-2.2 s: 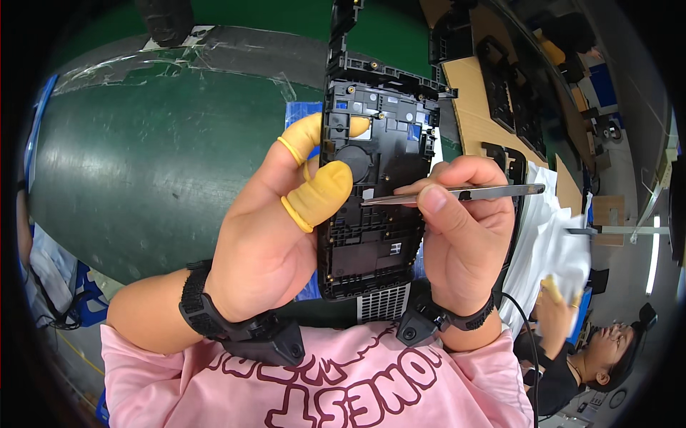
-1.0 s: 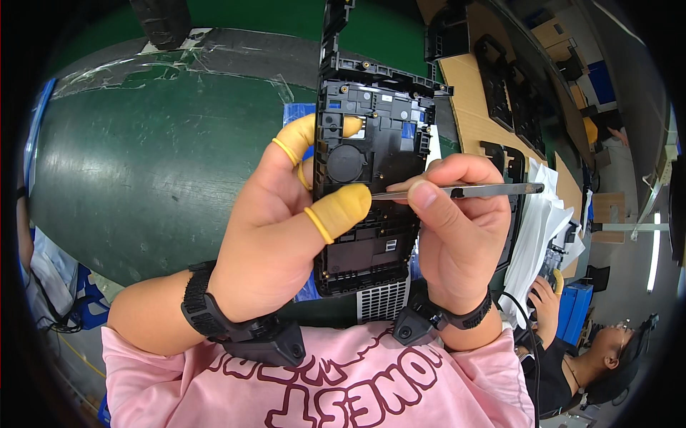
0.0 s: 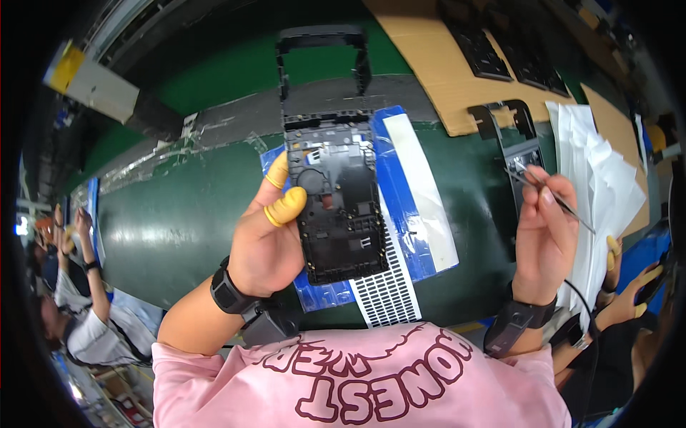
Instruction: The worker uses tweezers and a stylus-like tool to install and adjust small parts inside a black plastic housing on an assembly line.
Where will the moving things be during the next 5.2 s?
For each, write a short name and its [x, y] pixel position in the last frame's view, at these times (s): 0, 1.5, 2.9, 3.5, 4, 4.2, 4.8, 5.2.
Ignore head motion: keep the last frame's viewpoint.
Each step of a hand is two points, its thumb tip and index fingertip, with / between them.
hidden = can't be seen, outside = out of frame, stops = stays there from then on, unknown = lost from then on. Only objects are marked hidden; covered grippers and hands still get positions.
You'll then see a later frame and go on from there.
black plastic housing: [334, 182] [340, 21] [340, 21] [340, 21] [340, 21] [340, 21] [340, 21] hidden
black plastic housing: [475, 43] [475, 43] [227, 194] [241, 184] [264, 207] [259, 210] [253, 213] [261, 209]
metal tweezers: [549, 197] [599, 337] [420, 185] [419, 193] [370, 224] [364, 228] [358, 228] [370, 223]
left hand: [304, 190]/[312, 145] [498, 116]/[488, 114] [194, 176]/[224, 156] [210, 181]/[234, 156] [235, 194]/[271, 167] [230, 199]/[271, 168] [227, 199]/[269, 168] [283, 265]/[256, 176]
right hand: [548, 191]/[551, 173] [591, 334]/[612, 323] [384, 198]/[392, 187] [387, 205]/[394, 194] [344, 238]/[348, 210] [343, 235]/[348, 212] [340, 239]/[342, 210] [359, 230]/[363, 202]

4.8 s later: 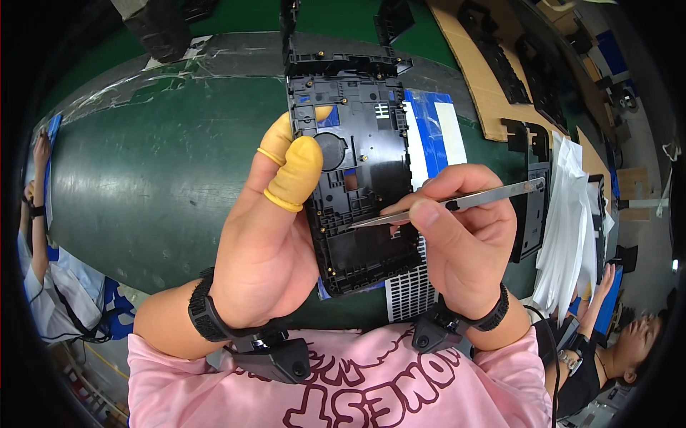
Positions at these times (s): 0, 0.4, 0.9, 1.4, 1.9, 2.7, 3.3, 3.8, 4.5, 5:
black plastic housing: [354, 158] [355, 156] [271, 111] [320, 143] [360, 174] [357, 176] [355, 177] outside outside hidden
metal tweezers: [448, 205] [474, 202] [459, 183] [481, 181] [458, 189] [449, 187] [466, 186] [432, 154] [438, 181] [438, 181]
left hand: [296, 129]/[339, 109] [357, 240]/[317, 115] [180, 112]/[230, 66] [246, 107]/[308, 87] [297, 132]/[350, 122] unknown
right hand: [421, 214]/[431, 182] [457, 207]/[465, 178] [432, 186]/[435, 173] [458, 183]/[461, 165] [422, 195]/[434, 167] [416, 198]/[428, 168] [450, 183]/[460, 155] [428, 183]/[435, 158] unknown

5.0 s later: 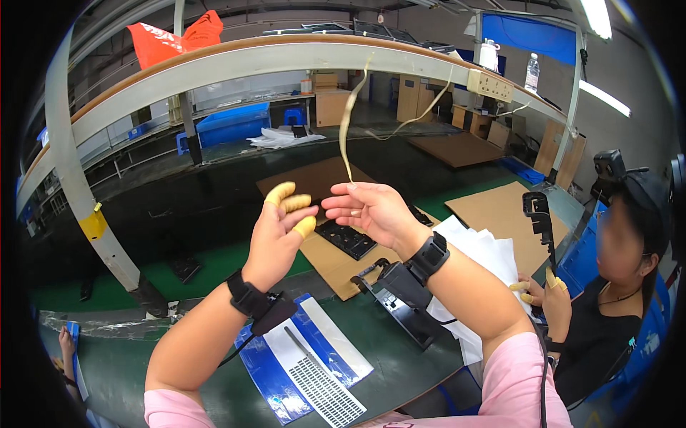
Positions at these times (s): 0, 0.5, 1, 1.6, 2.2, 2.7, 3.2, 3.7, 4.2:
black plastic housing: [399, 305] [399, 305] [399, 305] [399, 305] [399, 299] [372, 322] [347, 335] [339, 335] [334, 337]
long strip of masking tape: [346, 123] [362, 139] [355, 136] [348, 142] [329, 120] stops
small piece of masking tape: hidden hidden hidden [377, 207] hidden hidden [365, 387] [347, 388] [347, 386]
left hand: [313, 223]/[298, 190] [363, 204]/[340, 167] [358, 198]/[333, 161] [351, 200]/[325, 166] [423, 336]/[434, 326] [349, 345]/[360, 329] [319, 365]/[331, 345] [315, 367]/[323, 347] [313, 369]/[321, 348]
right hand: [352, 186]/[336, 191] [358, 221]/[344, 227] [365, 222]/[362, 224] [381, 208]/[374, 204] [465, 295]/[464, 282] [439, 358]/[434, 342] [381, 399]/[369, 387] [360, 393]/[346, 386] [354, 391]/[345, 382]

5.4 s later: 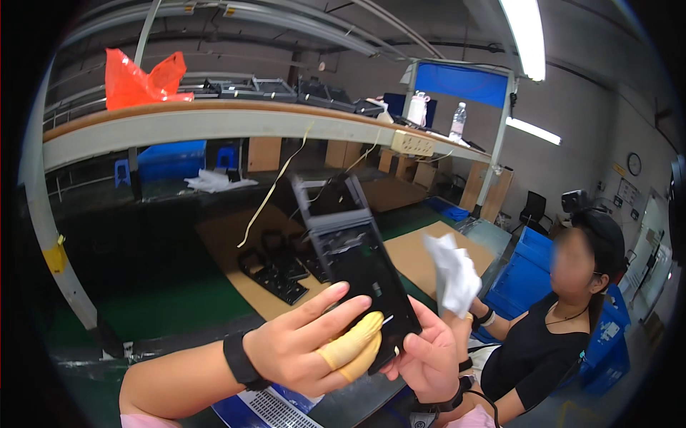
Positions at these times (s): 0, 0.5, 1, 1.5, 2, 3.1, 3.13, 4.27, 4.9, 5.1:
black plastic housing: [356, 267] [409, 92] [363, 102] [321, 98] hidden hidden hidden hidden hidden hidden
metal tweezers: [255, 374] [255, 374] [255, 374] [255, 374] [255, 374] [256, 316] [260, 313] [281, 352] stops
left hand: [354, 350]/[368, 339] [222, 325]/[238, 319] [104, 313]/[99, 287] [119, 347]/[113, 324] [152, 364]/[147, 349] [159, 348]/[158, 336] [166, 341]/[166, 330] [172, 326]/[182, 320] stops
right hand: [417, 336]/[402, 291] [414, 102]/[413, 99] [373, 94]/[379, 97] [322, 147]/[321, 140] [277, 371]/[277, 360] [260, 335]/[253, 316] [267, 327]/[260, 307] [439, 332]/[433, 327] [421, 414]/[415, 412] outside

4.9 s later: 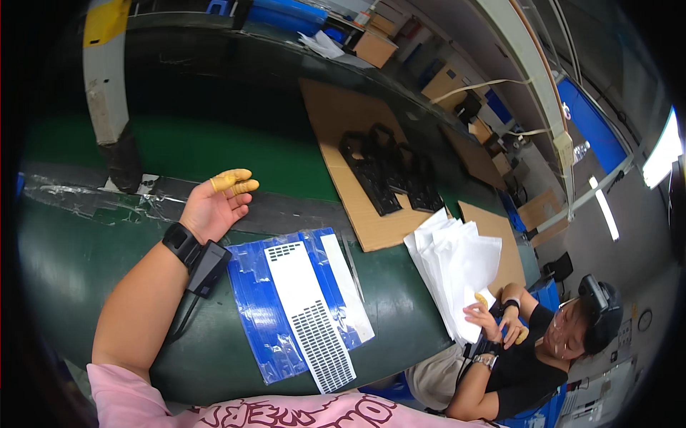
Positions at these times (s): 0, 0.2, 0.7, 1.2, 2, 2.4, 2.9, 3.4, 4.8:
left hand: [228, 174]/[247, 173] [222, 172]/[244, 169] [209, 170]/[229, 163] [192, 154]/[207, 142] [200, 163]/[217, 154] [219, 167]/[241, 164] [227, 174]/[246, 173] [228, 175]/[243, 174] [354, 242]/[354, 236]
right hand: [409, 384]/[403, 379] [367, 401]/[360, 398] [369, 425]/[363, 417] outside/[396, 421] outside/[390, 418] [372, 411]/[365, 409] [373, 377]/[368, 376] [394, 339]/[389, 338] [428, 353]/[434, 352]

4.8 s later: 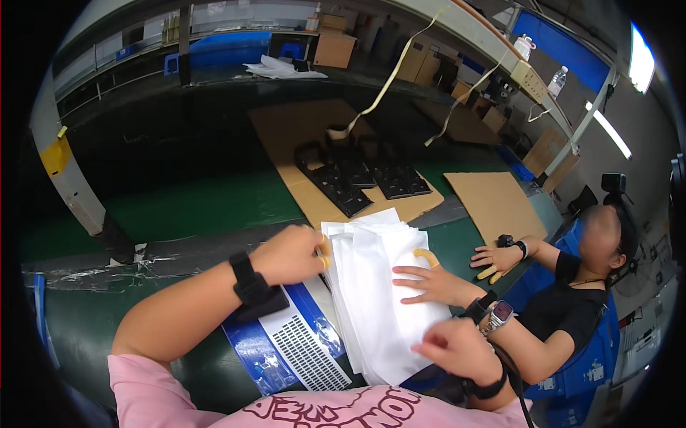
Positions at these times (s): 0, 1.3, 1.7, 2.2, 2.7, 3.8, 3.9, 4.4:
black plastic housing: [337, 184] [224, 211] [176, 260] [190, 291] stops
metal tweezers: hidden [316, 260] [283, 200] [265, 247] [277, 240] [283, 241] [283, 240] [277, 247]
left hand: [317, 251]/[319, 245] [211, 206]/[209, 192] [153, 253]/[160, 243] [168, 284]/[172, 264] [162, 281]/[173, 270] stops
right hand: [419, 346]/[428, 344] [327, 260]/[332, 262] [284, 203]/[281, 194] [268, 235]/[264, 244] [266, 244]/[263, 245] [273, 249]/[276, 242] [272, 248]/[274, 241] [269, 250]/[263, 251]

